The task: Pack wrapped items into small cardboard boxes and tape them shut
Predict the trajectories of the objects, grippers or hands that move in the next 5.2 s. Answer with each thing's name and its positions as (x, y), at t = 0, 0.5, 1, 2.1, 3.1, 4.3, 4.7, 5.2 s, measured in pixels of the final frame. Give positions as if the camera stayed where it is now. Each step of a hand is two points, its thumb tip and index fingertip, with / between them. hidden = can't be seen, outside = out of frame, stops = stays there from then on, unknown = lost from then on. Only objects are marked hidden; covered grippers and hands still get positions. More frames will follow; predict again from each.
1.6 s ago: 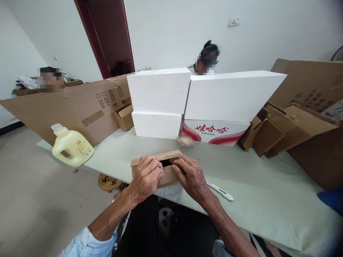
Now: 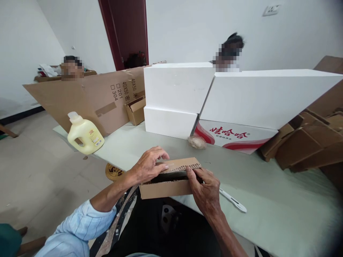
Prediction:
small brown cardboard box: (169, 178) (169, 182) (170, 185) (174, 193) (180, 188) (169, 179) stops
left hand: (167, 165)/(169, 164) (171, 172)/(172, 178) (169, 168)/(167, 177) (182, 142)/(181, 145) (199, 154)/(203, 149) (143, 184)/(157, 178) (149, 203)/(158, 162) (142, 205)/(157, 168)
right hand: (188, 167)/(188, 178) (188, 170)/(190, 182) (188, 173)/(190, 187) (196, 190)/(194, 201) (197, 198)/(196, 206) (189, 170)/(187, 182) (184, 183)/(182, 181) (183, 196)/(184, 179)

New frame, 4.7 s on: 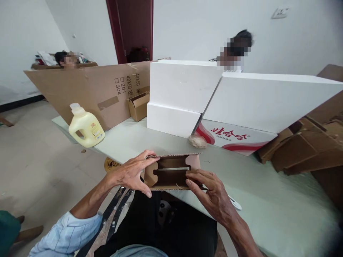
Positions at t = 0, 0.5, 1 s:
small brown cardboard box: (171, 172) (173, 173) (178, 166)
left hand: (151, 197)/(162, 158) (145, 199)/(160, 164) (150, 182)/(152, 156)
right hand: (188, 180)/(184, 178) (186, 192)/(186, 176) (200, 180)/(205, 167)

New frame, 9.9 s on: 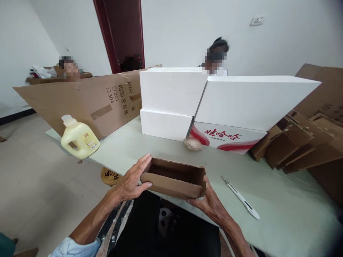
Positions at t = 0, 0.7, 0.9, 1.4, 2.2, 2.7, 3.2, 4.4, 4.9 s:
small brown cardboard box: (174, 178) (181, 188) (183, 190) (178, 180) (175, 179) (174, 179) (174, 181) (171, 176) (168, 176)
strip of clear tape: hidden hidden hidden hidden hidden (176, 168) (177, 166) (216, 150) hidden
left hand: (148, 181)/(152, 158) (146, 183)/(156, 172) (151, 191)/(159, 170) (149, 193)/(151, 154) (150, 192)/(156, 160) (150, 186)/(158, 159) (151, 189)/(163, 166) (146, 182)/(159, 165) (145, 181)/(157, 164)
right hand: (188, 196)/(196, 168) (204, 177)/(195, 181) (209, 175)/(193, 184) (211, 180)/(204, 169) (185, 172)/(176, 164) (184, 170)/(180, 173) (186, 166)/(185, 171) (220, 147)/(216, 149) (199, 140)/(197, 141)

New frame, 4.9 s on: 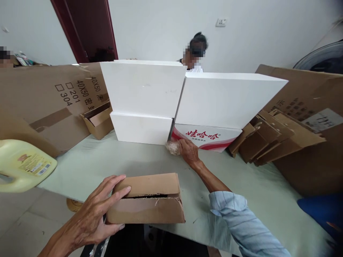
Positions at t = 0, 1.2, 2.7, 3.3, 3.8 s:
small brown cardboard box: (146, 199) (147, 198) (143, 208) (143, 209) (150, 208)
left hand: (117, 214)/(131, 189) (117, 213)/(130, 188) (113, 217)/(123, 184) (112, 219)/(121, 193) (108, 243)/(108, 188)
right hand: (180, 143)/(178, 144) (173, 151)/(170, 145) (177, 228)/(175, 231) (171, 232)/(161, 210) (182, 225)/(192, 201)

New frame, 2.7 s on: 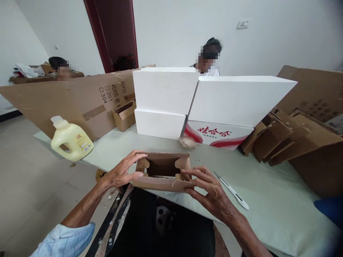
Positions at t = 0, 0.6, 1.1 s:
left hand: (143, 174)/(149, 156) (143, 175)/(147, 163) (139, 190)/(137, 159)
right hand: (187, 185)/(186, 187) (183, 187)/(176, 171) (190, 186)/(199, 169)

